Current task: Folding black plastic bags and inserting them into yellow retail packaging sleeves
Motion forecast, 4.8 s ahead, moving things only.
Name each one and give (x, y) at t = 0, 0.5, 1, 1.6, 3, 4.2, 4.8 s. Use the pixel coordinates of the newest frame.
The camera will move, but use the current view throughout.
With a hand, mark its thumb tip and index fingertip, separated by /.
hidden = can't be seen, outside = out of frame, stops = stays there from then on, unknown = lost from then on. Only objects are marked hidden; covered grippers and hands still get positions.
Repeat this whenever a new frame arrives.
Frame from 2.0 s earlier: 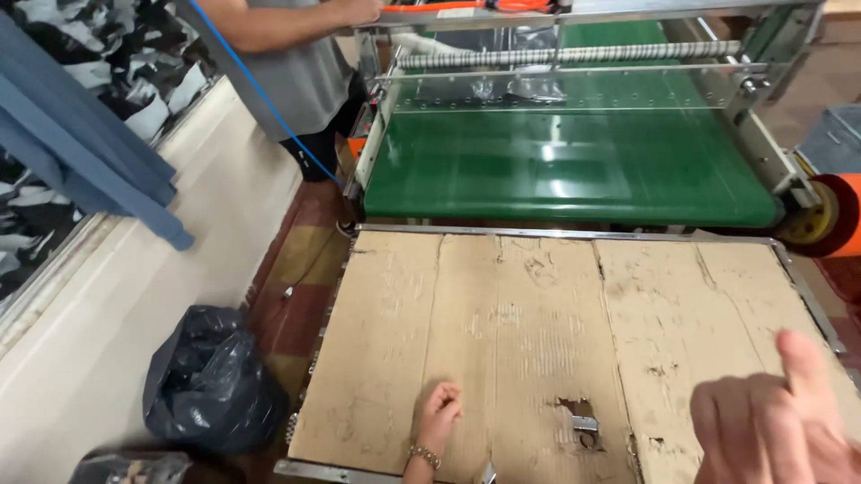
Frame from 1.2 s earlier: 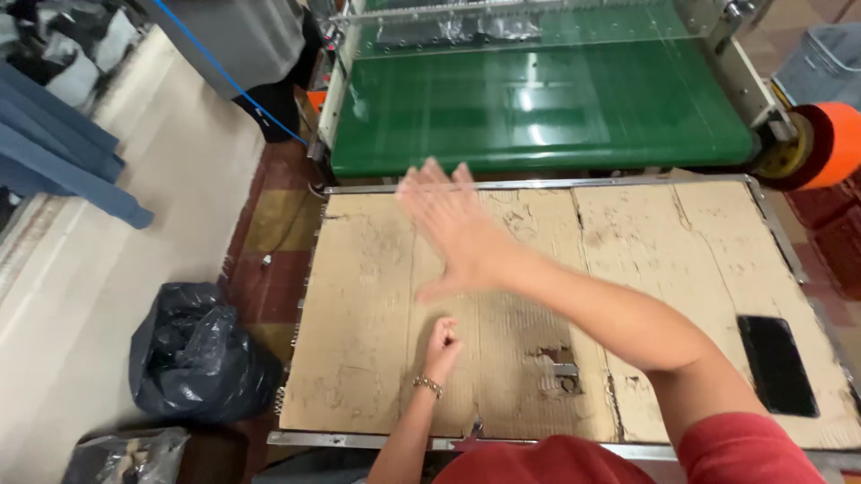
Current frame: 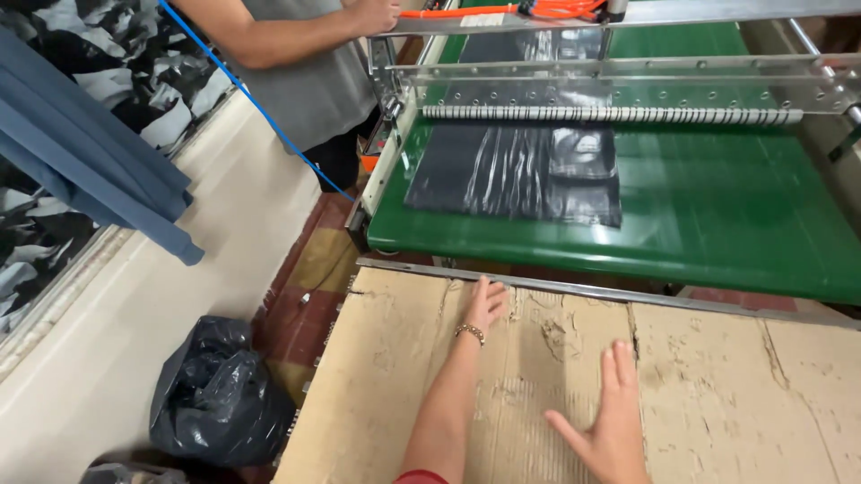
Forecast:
black plastic bag bundle: (515, 169) (484, 299) outside (492, 451) (510, 396) (483, 423) (460, 445)
left hand: (481, 277)/(493, 281) (437, 345)/(439, 346) unknown
right hand: (545, 413)/(607, 348) (615, 446)/(648, 401) outside (662, 480)/(674, 480) (611, 298)/(616, 291) (614, 339)/(618, 327) (666, 472)/(664, 470)

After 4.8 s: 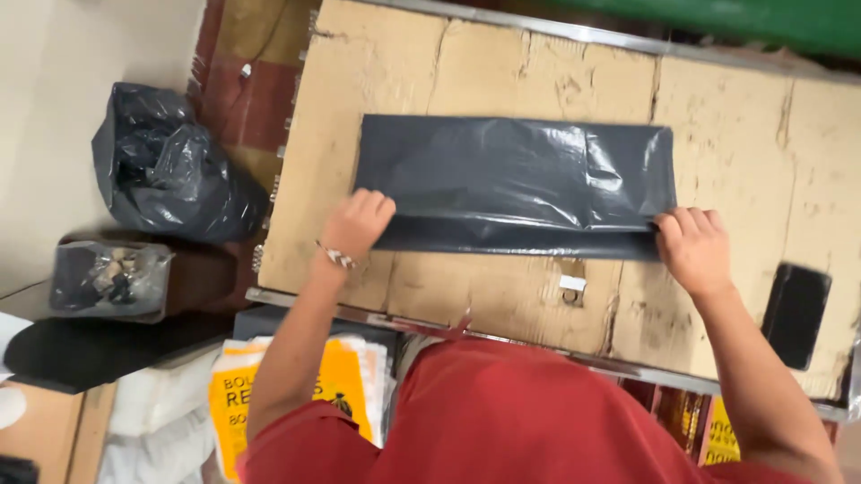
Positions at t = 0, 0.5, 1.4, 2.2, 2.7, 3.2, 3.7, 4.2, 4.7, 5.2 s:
black plastic bag bundle: (515, 186) (516, 202) (545, 191) (575, 228) (595, 232) (516, 227) (505, 232) (524, 243) (594, 305) (561, 300)
yellow packaging sleeve: (289, 401) (289, 401) (289, 401) (289, 401) (289, 401) (289, 401) (284, 411) (253, 334) (423, 131) (438, 133)
left hand: (377, 197)/(381, 209) (446, 256)/(438, 223) (444, 242)/(428, 187) (484, 214)/(477, 219) (555, 193)/(543, 181) (339, 336)/(338, 338) (351, 389)/(351, 395) (293, 299)/(289, 286) (489, 220)/(480, 198) (475, 197)/(469, 198)
right hand: (661, 224)/(661, 223) (584, 266)/(590, 247) (599, 179)/(643, 146) (578, 287)/(567, 287) (654, 257)/(684, 231) (565, 230)/(567, 220) (559, 239)/(558, 228) (576, 261)/(578, 249) (649, 332)/(643, 321) (617, 319)/(613, 313)

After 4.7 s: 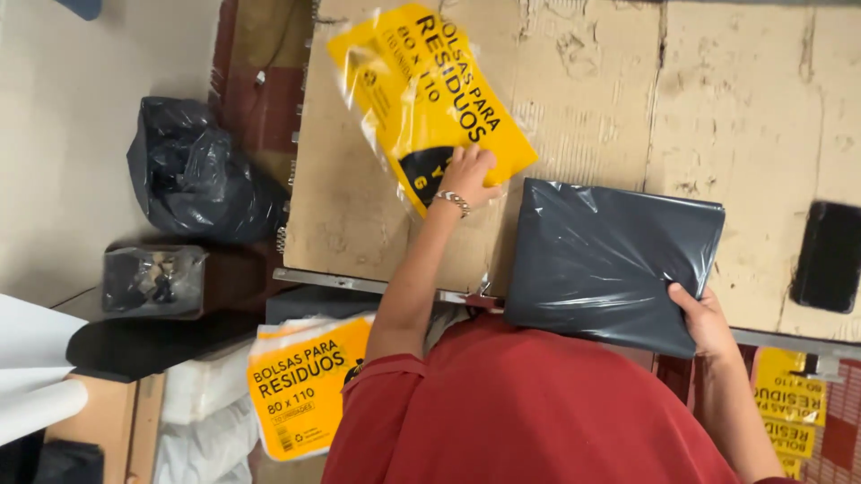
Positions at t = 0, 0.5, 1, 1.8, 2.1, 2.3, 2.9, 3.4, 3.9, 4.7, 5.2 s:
black plastic bag bundle: (613, 263) (579, 261) (568, 233) (555, 190) (525, 204) (496, 222) (517, 241) (562, 156) (586, 196) outside hidden
yellow packaging sleeve: (428, 105) (443, 105) (430, 106) (416, 93) (425, 100) (437, 91) (492, 135) (563, 130) (599, 192) outside outside
left hand: (500, 188)/(489, 167) (484, 165)/(479, 169) (467, 190)/(472, 161) (434, 191)/(432, 176) (421, 194)/(416, 182) (401, 191)/(393, 161) (441, 244)/(452, 217) (484, 220)/(498, 197) (557, 290)/(577, 284) (590, 315)/(603, 310) (544, 283)/(554, 275)
right hand: (671, 284)/(665, 275) (637, 274)/(633, 270) (626, 239)/(622, 239) (599, 199)/(606, 196) (550, 237)/(559, 232) (554, 211)/(553, 217) (579, 182)/(589, 201) (636, 201)/(630, 210) (581, 244)/(565, 270) outside (738, 398)/(709, 398)

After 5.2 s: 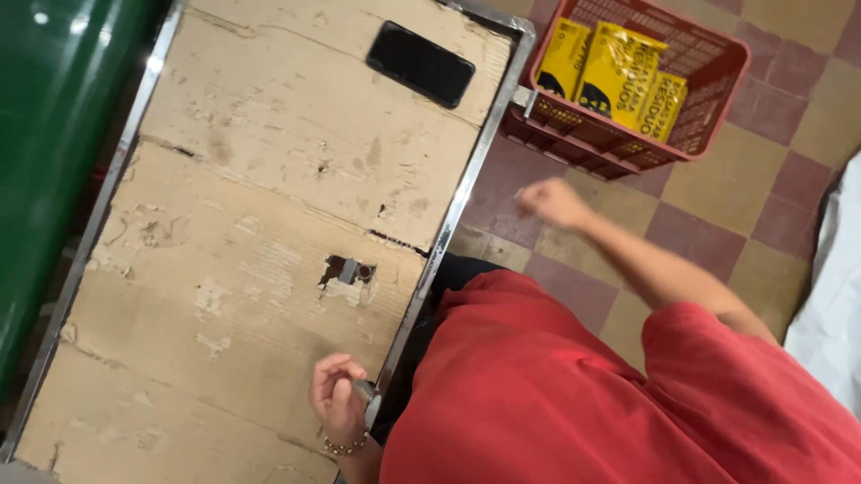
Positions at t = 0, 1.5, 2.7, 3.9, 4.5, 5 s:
left hand: (345, 377)/(345, 357) (286, 396)/(286, 395) (236, 335)/(244, 341) (98, 416)/(140, 399) outside outside
right hand: (525, 191)/(523, 211) (296, 241)/(281, 210) (298, 237)/(279, 205) (272, 227)/(241, 199) (426, 277)/(398, 263) (295, 205)/(311, 202)

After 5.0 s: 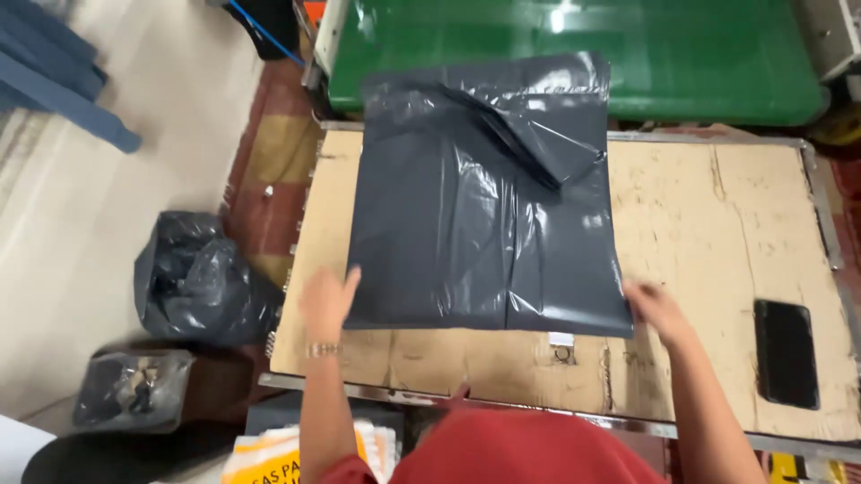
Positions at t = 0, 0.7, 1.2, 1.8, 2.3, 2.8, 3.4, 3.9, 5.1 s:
black plastic bag bundle: (484, 202) (494, 246) (486, 257) (545, 247) (591, 162) (566, 111) (590, 53) (623, 61) (546, 242)
left hand: (358, 263)/(338, 270) (355, 354)/(343, 357) (367, 362)/(358, 369) (354, 366)/(351, 367) (452, 260)/(438, 228) (476, 187)/(467, 155) (388, 140)/(422, 147) (394, 174)/(382, 150) (376, 330)/(380, 325)
right hand: (623, 277)/(623, 286) (629, 353)/(640, 363) (635, 334)/(642, 348) (638, 353)/(652, 353) (532, 275)/(546, 246) (545, 154)/(560, 131) (605, 154)/(606, 144) (607, 181)/(595, 170) (607, 365)/(613, 359)

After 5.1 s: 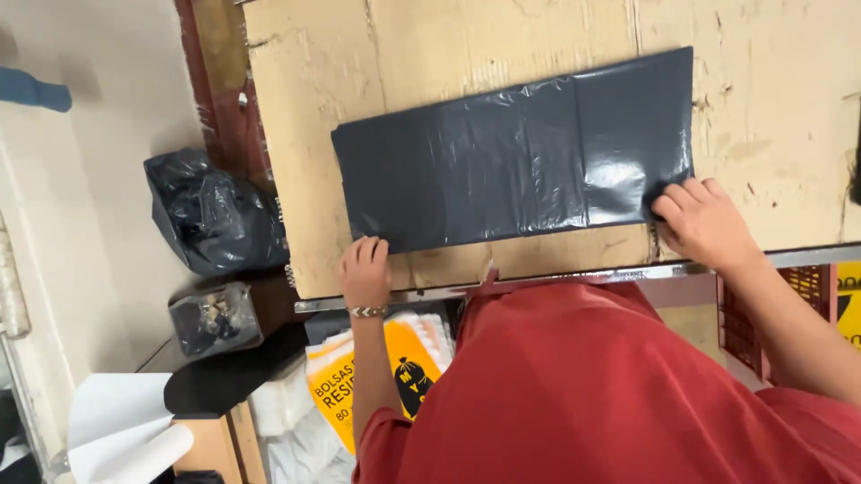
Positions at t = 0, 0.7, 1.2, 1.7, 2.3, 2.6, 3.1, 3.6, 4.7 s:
black plastic bag bundle: (518, 159) (524, 159) (527, 158) (547, 215) (591, 174) (588, 180) (519, 170) (523, 163) (605, 228)
yellow packaging sleeve: (370, 383) (370, 383) (370, 383) (370, 383) (370, 383) (370, 383) (351, 415) (363, 406) (386, 119)
left hand: (380, 249)/(384, 242) (493, 158)/(484, 121) (445, 252)/(437, 227) (477, 168)/(500, 206) (516, 152)/(497, 139) (571, 132)/(562, 121) (409, 350)/(411, 353) (414, 359)/(417, 362) (465, 181)/(451, 159)
right hand: (651, 220)/(660, 211) (523, 150)/(538, 99) (540, 197)/(555, 143) (545, 278)/(535, 265) (638, 240)/(646, 210) (662, 157)/(696, 90) (567, 167)/(566, 153) (580, 157)/(577, 137) (669, 244)/(665, 236)

